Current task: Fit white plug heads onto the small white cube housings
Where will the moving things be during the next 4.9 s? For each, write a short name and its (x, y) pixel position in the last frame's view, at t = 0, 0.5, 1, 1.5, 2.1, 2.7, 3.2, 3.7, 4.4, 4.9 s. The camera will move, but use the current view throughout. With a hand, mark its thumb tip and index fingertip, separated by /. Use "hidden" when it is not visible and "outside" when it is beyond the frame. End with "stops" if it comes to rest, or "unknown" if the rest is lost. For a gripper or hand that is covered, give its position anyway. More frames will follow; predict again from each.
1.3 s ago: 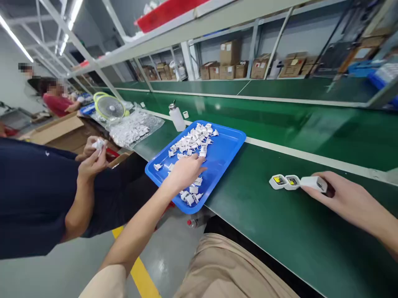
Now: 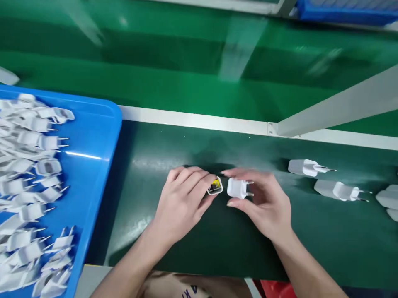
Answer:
white cube housing: (215, 186) (210, 186) (210, 189) (211, 189) (207, 192) (254, 210) (345, 247) hidden hidden hidden
white cube housing: hidden hidden hidden hidden hidden (201, 186) (199, 193) (205, 182) (205, 182) (210, 187)
white two-pin plug head: (238, 189) (200, 180) (198, 184) (199, 183) (197, 192) (268, 218) (376, 258) hidden hidden hidden
white two-pin plug head: hidden hidden hidden hidden hidden hidden hidden (27, 165) (239, 173) (215, 187)
left hand: (214, 188)/(216, 179) (209, 185)/(211, 178) (207, 185)/(211, 181) (205, 184)/(211, 182) (214, 194)/(214, 180) (195, 196)/(196, 184) (181, 217)/(173, 189) (19, 171)/(28, 170) (224, 197)/(215, 162) (213, 192)/(211, 183)
right hand: (227, 199)/(237, 180) (222, 189)/(209, 180) (221, 189)/(207, 186) (225, 187)/(207, 186) (221, 188)/(207, 186) (306, 199)/(312, 189) (195, 210)/(188, 188) (200, 194)/(198, 169) (236, 174)/(234, 157) (216, 184)/(214, 185)

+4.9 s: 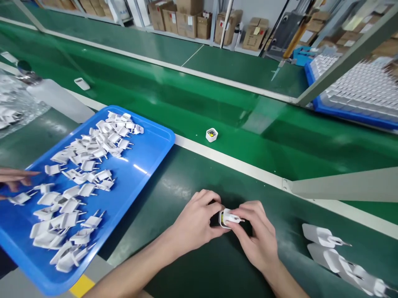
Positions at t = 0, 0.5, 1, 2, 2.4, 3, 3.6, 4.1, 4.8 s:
white cube housing: (211, 135) (211, 135) (211, 135) (211, 135) (211, 135) (211, 135) (211, 135) (320, 229) (198, 223)
left hand: (225, 224)/(225, 215) (221, 220)/(220, 216) (223, 220)/(223, 218) (228, 221)/(224, 219) (227, 221)/(224, 220) (227, 221)/(222, 218) (187, 220)/(195, 214) (184, 221)/(191, 216) (91, 187)/(100, 188)
right hand: (232, 215)/(231, 215) (235, 215)/(233, 213) (232, 211)/(232, 209) (233, 217)/(230, 217) (232, 218)/(229, 217) (233, 215)/(233, 221) (335, 169)/(347, 168) (327, 224)/(365, 233) (222, 209)/(218, 201)

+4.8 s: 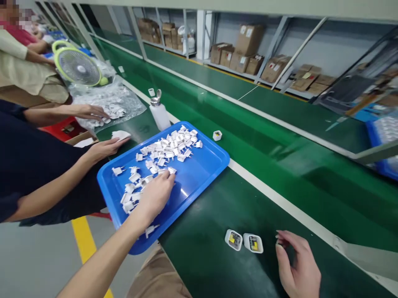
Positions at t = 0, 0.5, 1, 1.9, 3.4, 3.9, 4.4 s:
white two-pin plug head: (171, 171) (276, 249) (269, 241) (272, 236) (262, 244) (259, 245) (258, 247)
left hand: (169, 178)/(171, 181) (277, 268)/(285, 266) (266, 259)/(284, 246) (259, 247)/(259, 238) (258, 242)/(260, 238) (254, 243)/(255, 241) (254, 245)/(253, 240)
right hand: (280, 240)/(279, 231) (281, 260)/(276, 244) (270, 244)/(273, 238) (273, 242)/(272, 243) (263, 242)/(259, 240) (259, 242)/(256, 244) (254, 245)/(255, 243)

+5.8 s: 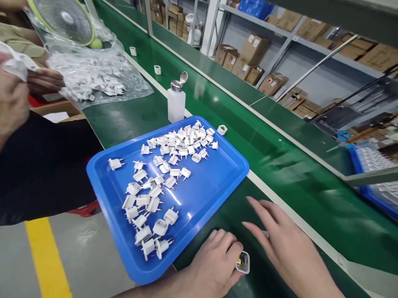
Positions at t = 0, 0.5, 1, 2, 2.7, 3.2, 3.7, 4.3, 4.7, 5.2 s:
white cube housing: (243, 262) (242, 256) (238, 265) (247, 259) (246, 262) outside stops
white cube housing: (273, 241) (273, 241) (273, 241) (273, 241) (273, 241) (324, 286) (268, 250) (248, 228) (236, 229) (241, 252)
white cube housing: (222, 130) (222, 130) (222, 130) (222, 130) (222, 130) (222, 130) (222, 130) (251, 207) stops
white two-pin plug head: (185, 173) (213, 195) (251, 267) (257, 265) (252, 267) outside stops
white two-pin plug head: hidden hidden hidden hidden hidden hidden hidden (197, 160) (197, 160) (252, 224)
left hand: (238, 267)/(239, 255) (238, 260)/(242, 249) (236, 263)/(242, 245) (251, 263)/(242, 262) (243, 269)/(242, 254) outside/(293, 290) (257, 256)/(269, 252) (261, 270)/(271, 243) (234, 239)/(245, 233) (236, 257)/(240, 262)
right hand: (246, 222)/(244, 197) (212, 197)/(214, 196) (252, 264)/(248, 257) (252, 264)/(256, 270) (275, 258)/(276, 235) (333, 293)/(318, 263) (300, 220)/(293, 203) (244, 211)/(240, 195) (203, 172)/(199, 161) (257, 224)/(248, 222)

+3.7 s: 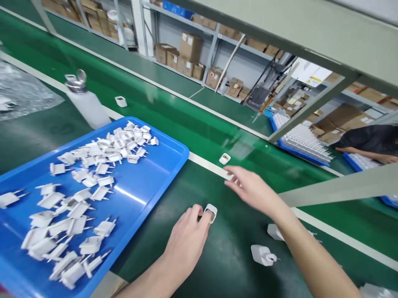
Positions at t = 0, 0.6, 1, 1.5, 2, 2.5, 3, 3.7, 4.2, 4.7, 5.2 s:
white cube housing: (210, 214) (191, 204) (181, 209) (182, 227) (181, 241) (194, 235) (192, 234) (192, 236) (192, 236) (192, 235) (195, 230)
white cube housing: (225, 159) (193, 185) stops
white two-pin plug head: hidden (127, 160) (127, 160) (170, 197) (198, 224) (206, 228) (195, 230) (195, 232) (195, 232) (193, 235) (198, 232)
left hand: (202, 223)/(210, 215) (205, 232)/(205, 206) (179, 218)/(188, 209) (178, 233)/(181, 235) (180, 238)/(180, 234) (190, 235)/(198, 224) (193, 234)/(199, 222) (192, 234)/(198, 224) (193, 233)/(198, 223) (193, 233)/(199, 223) (193, 240)/(197, 216)
right hand: (226, 179)/(221, 168) (185, 191)/(182, 178) (131, 170)/(126, 160) (175, 196)/(168, 197) (197, 236)/(193, 234) (204, 231)/(201, 222) (200, 232)/(196, 228) (198, 231)/(196, 230) (199, 229)/(196, 228) (202, 236)/(193, 232) (205, 230)/(201, 233)

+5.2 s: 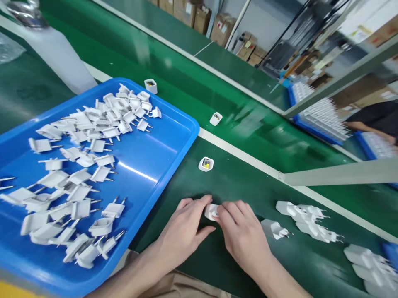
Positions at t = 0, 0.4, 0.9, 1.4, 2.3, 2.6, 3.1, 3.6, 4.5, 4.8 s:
white cube housing: (206, 164) (206, 164) (206, 165) (207, 198) (196, 215) (193, 215) (203, 218) (204, 220) stops
white two-pin plug head: (113, 210) (113, 210) (113, 210) (113, 210) (113, 210) (128, 205) (199, 218) (199, 218) (202, 216) hidden
left hand: (208, 221)/(212, 198) (206, 229)/(207, 204) (208, 192)/(204, 165) (196, 209)/(202, 197) (185, 228)/(188, 214) (186, 228)/(186, 205) (199, 219)/(195, 216) (197, 220)/(196, 216) (200, 219)/(198, 214) (203, 223)/(197, 215)
right hand: (222, 212)/(217, 214) (305, 198)/(308, 193) (230, 124)/(232, 114) (201, 161)/(200, 146) (132, 192)/(112, 185) (124, 222)/(119, 207) (198, 222)/(199, 217) (199, 217)/(204, 228) (217, 223)/(206, 231) (214, 223)/(201, 226)

